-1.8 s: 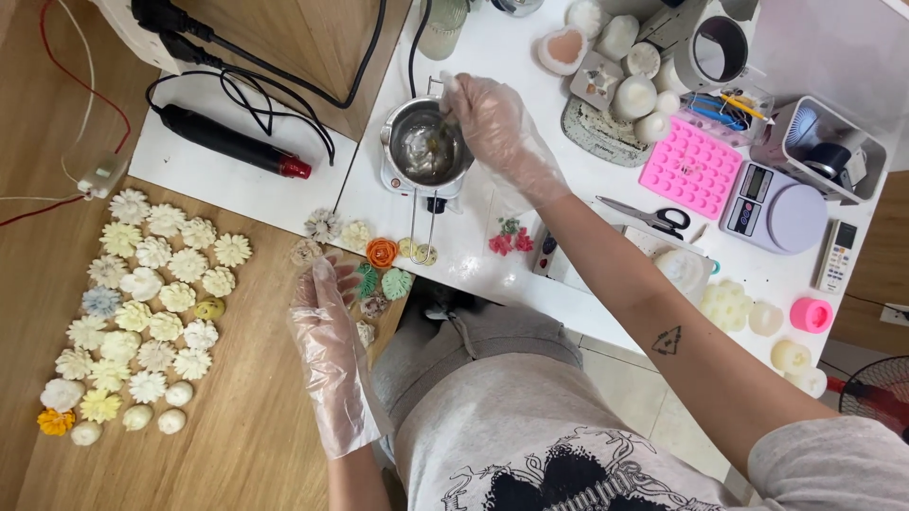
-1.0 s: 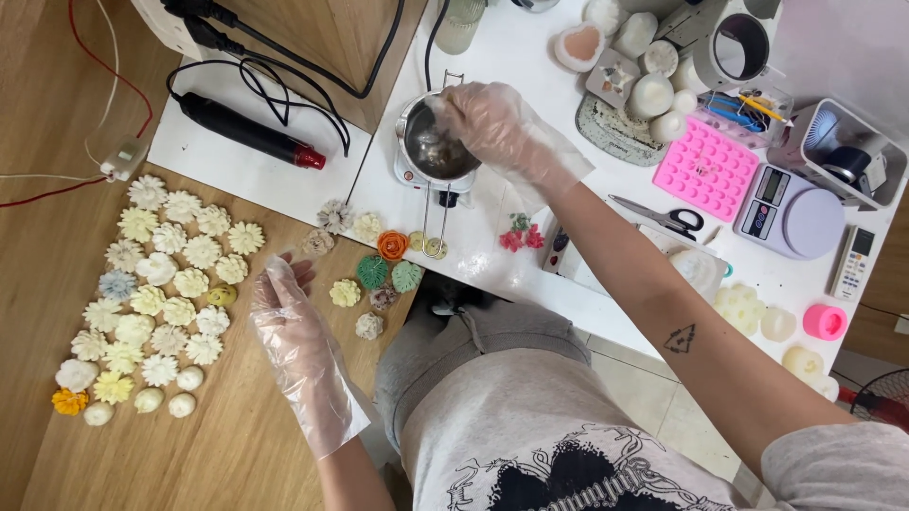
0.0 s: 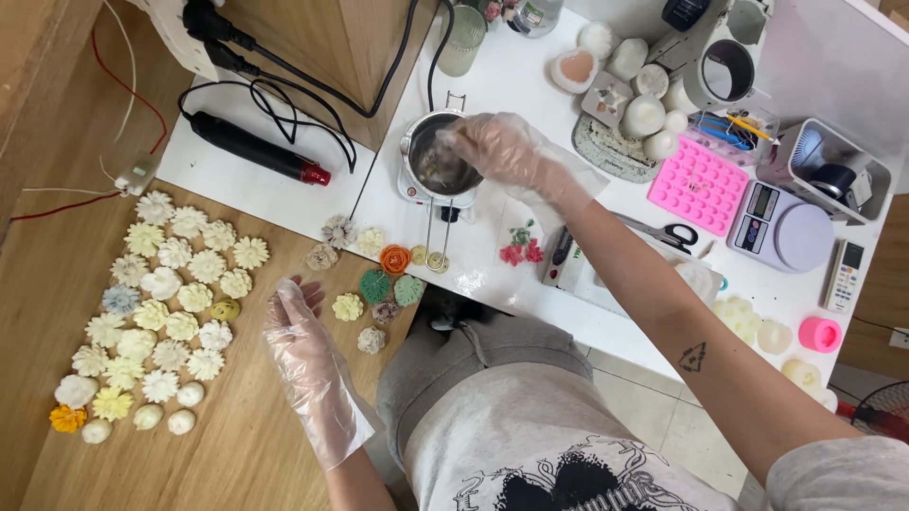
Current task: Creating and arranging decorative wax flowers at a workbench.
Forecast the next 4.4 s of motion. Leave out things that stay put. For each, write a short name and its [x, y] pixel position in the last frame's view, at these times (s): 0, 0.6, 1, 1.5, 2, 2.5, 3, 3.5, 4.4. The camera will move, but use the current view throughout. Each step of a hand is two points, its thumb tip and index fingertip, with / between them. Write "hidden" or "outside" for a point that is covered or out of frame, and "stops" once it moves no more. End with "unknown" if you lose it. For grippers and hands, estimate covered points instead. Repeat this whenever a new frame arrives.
small metal stirring spoon: [442, 152] [452, 157] [445, 157] [447, 155] [448, 154] [452, 139] [458, 139] [455, 144] [460, 151]
white wax flower: [372, 339] [372, 339] [372, 339] [372, 339] [372, 339] [372, 339] [372, 339] [374, 338] [333, 312]
left hand: [288, 288]/[303, 277] [318, 278]/[335, 273] [320, 280]/[335, 272] [276, 300]/[296, 292] [266, 300]/[287, 290] [259, 313]/[282, 304] [295, 334]/[292, 327] [399, 343]/[361, 332] [366, 317]/[323, 301]
right hand: [446, 129]/[452, 136] [452, 128]/[455, 140] [454, 128]/[455, 138] [458, 124]/[456, 139] [457, 116]/[454, 133] [459, 108]/[458, 130] [462, 113]/[464, 133] [467, 127]/[463, 138] [470, 133]/[464, 144]

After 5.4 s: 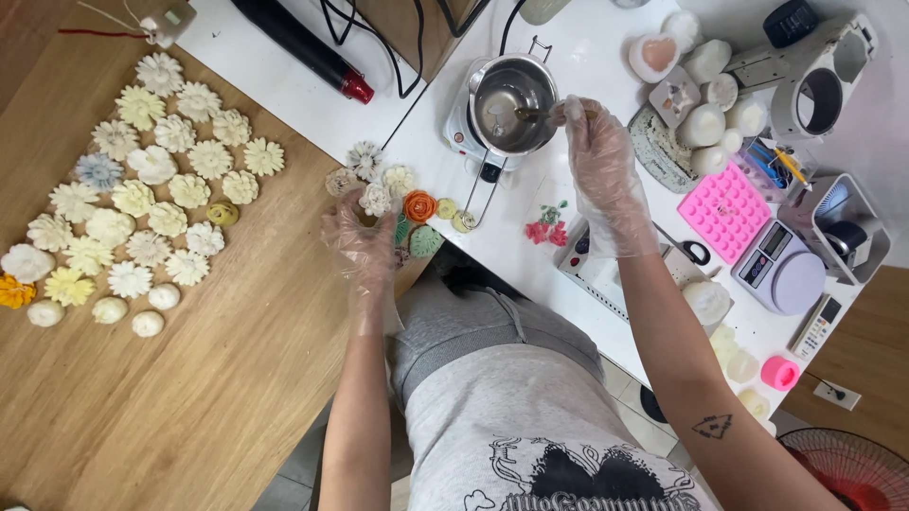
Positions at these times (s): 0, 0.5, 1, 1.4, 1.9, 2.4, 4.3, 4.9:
small metal stirring spoon: [544, 115] [543, 119] [545, 118] [541, 117] [538, 116] [538, 121] [529, 146] [543, 137]
white wax flower: [376, 199] [371, 180] [385, 205] [378, 213] [334, 128] [330, 131] [394, 141] [394, 141]
left hand: [397, 211]/[362, 191] [399, 190]/[366, 169] [379, 247]/[412, 190] [363, 255]/[406, 202] [347, 153]/[325, 117] [340, 139]/[314, 116] [375, 450]/[373, 490] [460, 314]/[436, 375]
right hand: [570, 105]/[556, 111] [571, 108]/[558, 115] [575, 107]/[558, 112] [576, 108]/[561, 113] [573, 105]/[558, 111] [579, 95]/[558, 109] [549, 123]/[543, 141] [570, 114]/[556, 136]

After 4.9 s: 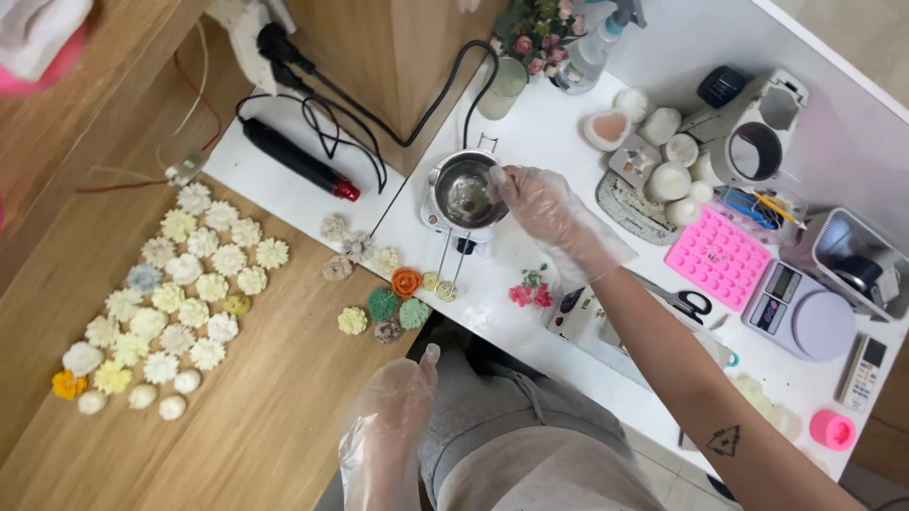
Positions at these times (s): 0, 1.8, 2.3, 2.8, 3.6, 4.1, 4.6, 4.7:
small metal stirring spoon: [484, 190] [464, 163] [479, 154] [477, 164] stops
right hand: [499, 169]/[497, 188] [482, 148]/[487, 158] [486, 142]/[498, 157] [482, 156]/[491, 168] [475, 156]/[485, 169] [487, 148]/[488, 167] [488, 134]/[488, 154] [483, 140]/[482, 162]

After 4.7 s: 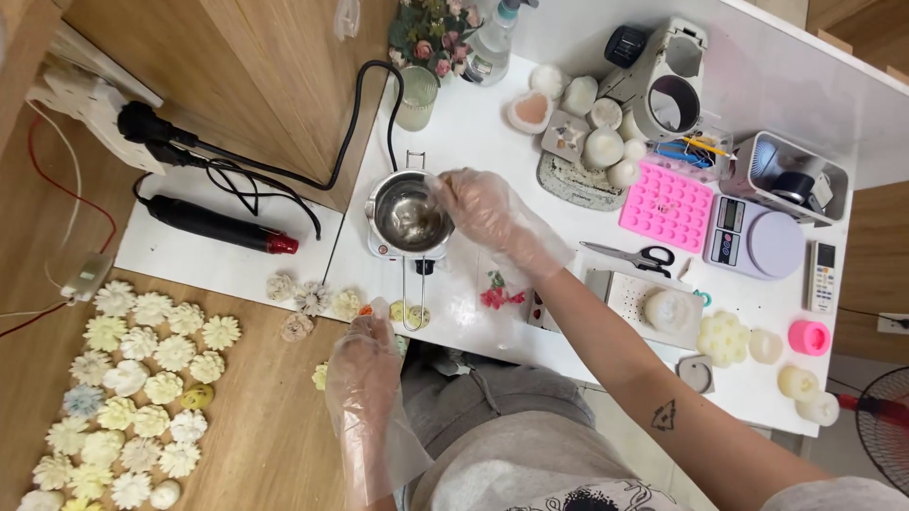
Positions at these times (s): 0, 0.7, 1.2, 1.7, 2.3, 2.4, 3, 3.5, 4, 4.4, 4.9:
left hand: [380, 312]/[378, 330] [379, 321]/[372, 337] [373, 329]/[370, 349] [373, 337]/[371, 355] [374, 339]/[373, 361] [374, 342]/[373, 361] [373, 341]/[368, 374] [375, 340]/[370, 374] [373, 338]/[370, 369] [369, 339]/[366, 362] [326, 361]/[320, 379]
right hand: [429, 181]/[433, 200] [426, 191]/[424, 204] [423, 192]/[424, 208] [422, 192]/[424, 206] [426, 188]/[426, 200] [429, 186]/[428, 196] [428, 191]/[431, 203] [423, 199]/[425, 207] [422, 193]/[423, 208] [419, 193]/[422, 204] [418, 202]/[424, 207]

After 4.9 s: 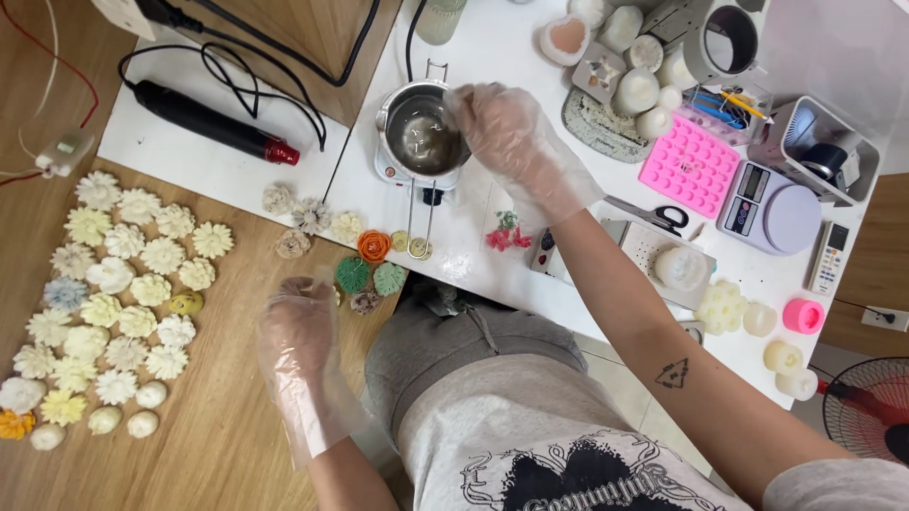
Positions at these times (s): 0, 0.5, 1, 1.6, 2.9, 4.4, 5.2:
small metal stirring spoon: [447, 122] [423, 127] [459, 113] [447, 117] [447, 124] [451, 120] [467, 111]
left hand: [325, 271]/[316, 289] [316, 330]/[316, 315] [334, 326]/[323, 314] [339, 318]/[329, 307] [322, 302]/[323, 319] [297, 265]/[306, 273] [288, 252]/[300, 264]
right hand: [440, 106]/[445, 114] [440, 103]/[440, 110] [455, 74]/[464, 113] [444, 81]/[449, 118] [454, 91]/[456, 118] [462, 89]/[455, 106] [469, 91]/[465, 110]

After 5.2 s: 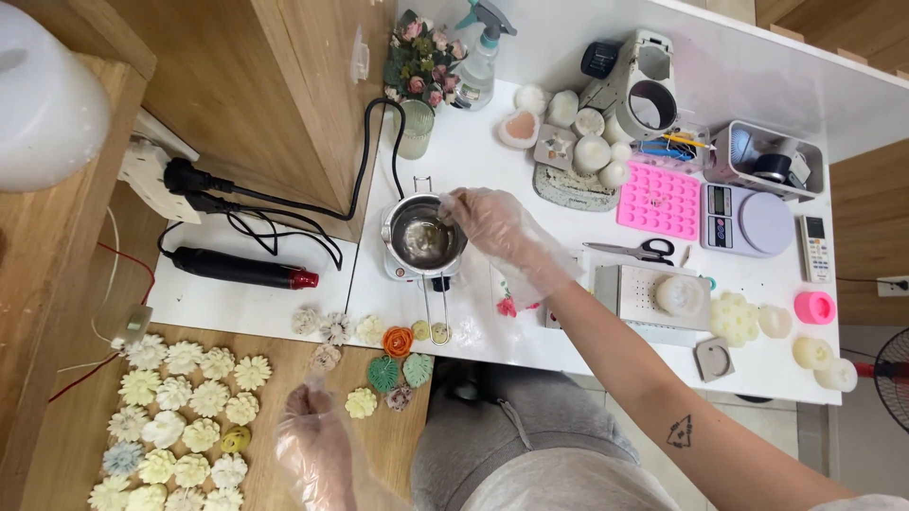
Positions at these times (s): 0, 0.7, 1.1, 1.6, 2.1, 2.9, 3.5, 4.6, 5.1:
small metal stirring spoon: [442, 221] [444, 219] [447, 221] [437, 240] [439, 232] [432, 240] [437, 228] [431, 235] [430, 241]
left hand: [318, 383]/[330, 392] [329, 416]/[330, 408] [337, 454]/[333, 444] [354, 444]/[361, 454] [349, 488]/[350, 479] [378, 411]/[377, 414] [362, 420]/[358, 418] [394, 420]/[385, 416] [392, 421]/[381, 412]
right hand: [439, 207]/[440, 220] [449, 208]/[444, 218] [453, 211]/[447, 223] [441, 233]/[439, 237] [448, 223]/[446, 234] [444, 226]/[440, 234] [445, 212]/[443, 226] stops

